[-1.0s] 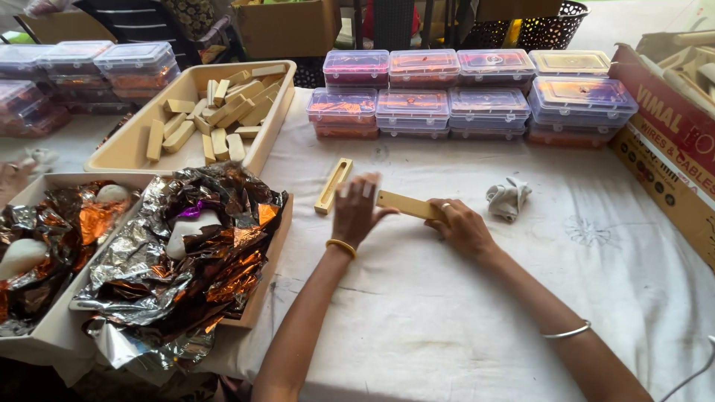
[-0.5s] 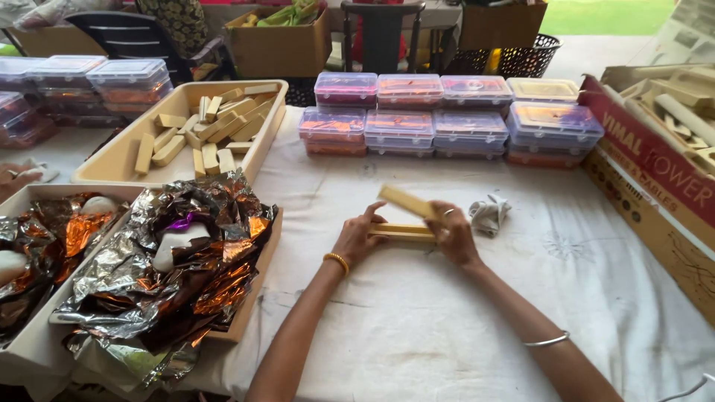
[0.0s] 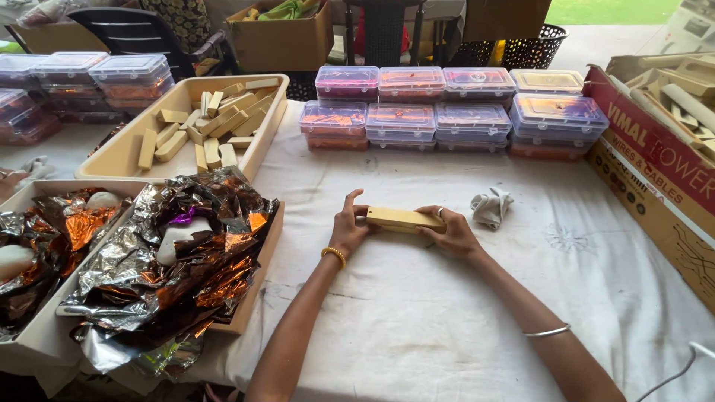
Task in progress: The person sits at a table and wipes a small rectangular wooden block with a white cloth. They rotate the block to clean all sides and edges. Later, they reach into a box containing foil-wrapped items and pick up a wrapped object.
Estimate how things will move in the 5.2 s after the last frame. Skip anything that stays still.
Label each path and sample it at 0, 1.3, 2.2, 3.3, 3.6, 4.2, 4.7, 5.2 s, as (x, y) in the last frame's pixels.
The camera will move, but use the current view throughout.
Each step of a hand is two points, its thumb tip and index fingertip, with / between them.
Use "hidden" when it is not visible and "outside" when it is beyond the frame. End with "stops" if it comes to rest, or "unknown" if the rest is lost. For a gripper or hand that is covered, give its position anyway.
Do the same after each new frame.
silver and orange foil sheet: hidden (232, 197) (230, 199) (226, 187) (228, 187) (224, 185) (238, 163) (252, 160)
left hand: (378, 227)/(363, 190) (224, 207)/(217, 195) (223, 232)/(213, 219) (217, 229)/(206, 222) (215, 230)/(206, 222) (219, 234)/(208, 220) (215, 239)/(211, 215) (219, 240)/(203, 230)
right hand: (417, 230)/(417, 211) (271, 185)/(272, 180) (241, 196)/(247, 195) (249, 183)/(261, 163) (249, 181)/(264, 162) (251, 184)/(265, 163) (282, 156)/(300, 138) (300, 155)/(310, 131)

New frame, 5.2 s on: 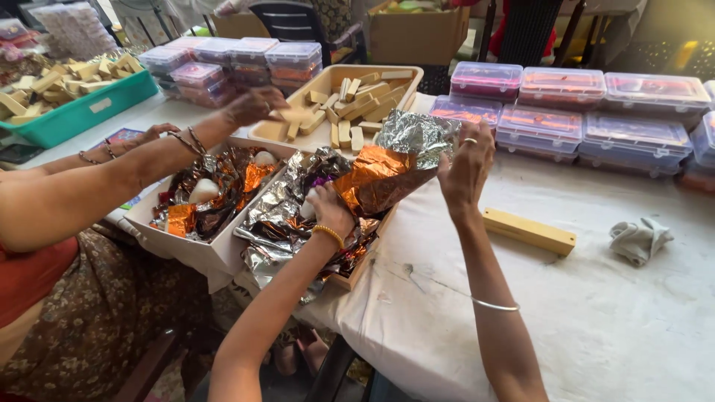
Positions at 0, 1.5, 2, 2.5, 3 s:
silver and orange foil sheet: (402, 151) (380, 162) (386, 144) (379, 146) (394, 137)
smooth white stone: (313, 205) (327, 191) (330, 196) (325, 196) (321, 195)
left hand: (342, 217)/(330, 204) (335, 216)/(326, 174) (321, 221)/(341, 180) (355, 192)/(359, 165) (357, 208)/(355, 194)
right hand: (441, 152)/(460, 130) (362, 206)/(355, 203) (371, 161)/(382, 152) (389, 165)/(399, 164) (407, 157)/(415, 162)

